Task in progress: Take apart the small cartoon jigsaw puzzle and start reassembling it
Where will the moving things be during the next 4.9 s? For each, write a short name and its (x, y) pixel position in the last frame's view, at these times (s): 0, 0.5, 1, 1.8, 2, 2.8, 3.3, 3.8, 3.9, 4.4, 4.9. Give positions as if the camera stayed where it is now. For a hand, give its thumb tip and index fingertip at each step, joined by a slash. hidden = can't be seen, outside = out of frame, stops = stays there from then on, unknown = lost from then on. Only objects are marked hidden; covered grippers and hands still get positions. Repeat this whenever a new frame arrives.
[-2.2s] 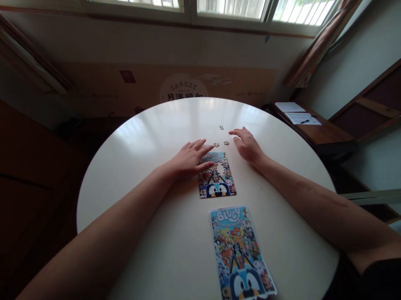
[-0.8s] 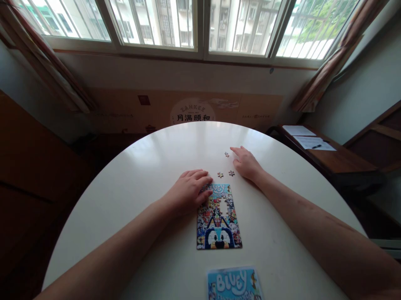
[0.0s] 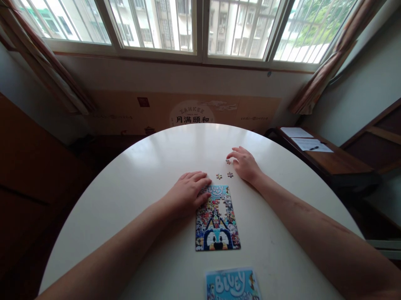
small jigsaw piece: (228, 162) (235, 167) (253, 174) (250, 169) (233, 195) (222, 205) (222, 205) (223, 207) (223, 207) hidden hidden
left hand: (209, 194)/(212, 184) (209, 195)/(213, 184) (210, 193)/(213, 184) (210, 195)/(213, 185) (211, 192)/(205, 195) (218, 204)/(205, 205) (219, 206)/(206, 206) (219, 207)/(207, 206) (219, 207)/(207, 206) (221, 205)/(207, 204) (223, 204)/(208, 205)
right hand: (235, 161)/(226, 159) (238, 167)/(236, 168) (255, 179)/(256, 176) (253, 171)/(255, 169) (235, 196)/(236, 193) (223, 208)/(224, 202) (226, 206)/(228, 203) (228, 206)/(233, 203) (228, 206)/(232, 204) (235, 178)/(239, 182) (236, 181)/(229, 173)

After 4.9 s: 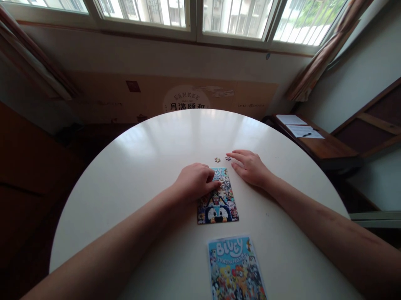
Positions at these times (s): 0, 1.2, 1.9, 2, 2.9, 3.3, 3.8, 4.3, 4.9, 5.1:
small jigsaw piece: (228, 158) (238, 167) (236, 167) (237, 170) (226, 192) (224, 190) (219, 191) (219, 190) (222, 187) (222, 186)
right hand: (233, 163)/(226, 155) (244, 170)/(243, 172) (238, 169)/(234, 168) (239, 172)/(237, 171) (228, 195)/(229, 194) (226, 193)/(229, 193) (223, 192)/(222, 192) (224, 190)/(224, 190) (224, 187)/(233, 188) (226, 186)/(233, 187)

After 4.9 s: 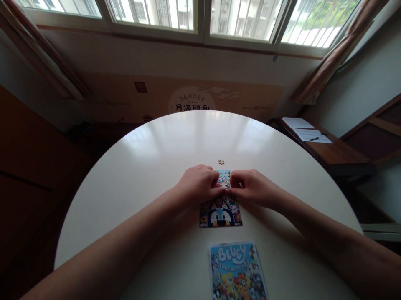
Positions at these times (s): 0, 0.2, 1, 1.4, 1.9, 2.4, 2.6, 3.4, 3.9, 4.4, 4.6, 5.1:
small jigsaw piece: (221, 163) (221, 163) (221, 163) (221, 163) (221, 163) (221, 163) (222, 162) (244, 168) (246, 171) (246, 174) (247, 174) (241, 176)
left hand: (225, 191)/(211, 188) (223, 187)/(212, 187) (217, 188)/(220, 183) (218, 189)/(223, 183) (220, 185)/(223, 179) (198, 154)/(201, 156) (199, 154)/(202, 157) (201, 159)/(205, 160) (202, 160)/(205, 162) (202, 162)/(205, 164) (203, 162)/(205, 164) (206, 166)/(208, 168)
right hand: (228, 191)/(237, 193) (230, 190)/(237, 191) (239, 193)/(231, 199) (239, 171)/(230, 166) (236, 170)/(230, 155) (231, 170)/(225, 157) (228, 170)/(221, 161) (245, 171)/(244, 168) (246, 173)/(247, 173) (247, 176)/(247, 175) (247, 176)/(246, 175) (240, 177)/(239, 175)

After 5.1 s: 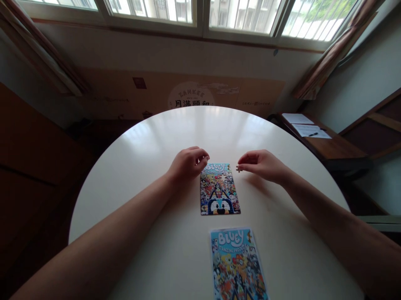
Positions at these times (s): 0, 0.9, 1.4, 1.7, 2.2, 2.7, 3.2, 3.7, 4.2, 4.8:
small Bluey jigsaw puzzle: (219, 189) (219, 189) (219, 189) (219, 189) (219, 189) (225, 182) (223, 179) (248, 156) (276, 141) (280, 141)
small jigsaw piece: (239, 168) (220, 176) hidden hidden hidden hidden hidden hidden hidden hidden
left hand: (205, 159)/(208, 162) (210, 172)/(215, 173) (209, 173)/(215, 173) (210, 173)/(222, 176) (206, 174)/(221, 181) (212, 169)/(219, 157) (196, 149)/(197, 146) stops
right hand: (238, 169)/(237, 168) (224, 176)/(222, 177) (227, 168)/(223, 160) (240, 157)/(233, 156) (239, 159)/(232, 161) (240, 157)/(233, 157) (207, 193)/(210, 167) (235, 161)/(238, 147) (270, 146)/(268, 135) (280, 145)/(273, 136)

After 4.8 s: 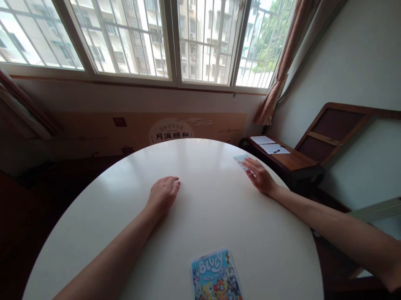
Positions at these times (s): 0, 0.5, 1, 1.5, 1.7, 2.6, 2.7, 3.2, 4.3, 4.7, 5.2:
Bluey puzzle packet with torn edge: (217, 286) (217, 293) (219, 289) (267, 209) (265, 194) (271, 186) stops
left hand: (178, 182)/(178, 180) (178, 183)/(178, 181) (178, 184)/(180, 181) (180, 184)/(181, 184) (180, 185)/(181, 184) (180, 188)/(180, 183) (180, 188)/(180, 183) (177, 186)/(175, 183) (164, 186)/(163, 188) stops
right hand: (247, 168)/(242, 161) outside outside (278, 233)/(256, 219) (287, 206)/(271, 198) (295, 196)/(282, 190) (295, 197)/(282, 188) (255, 242)/(237, 224) (211, 187)/(213, 179) (212, 181)/(215, 174) (212, 181)/(215, 174)

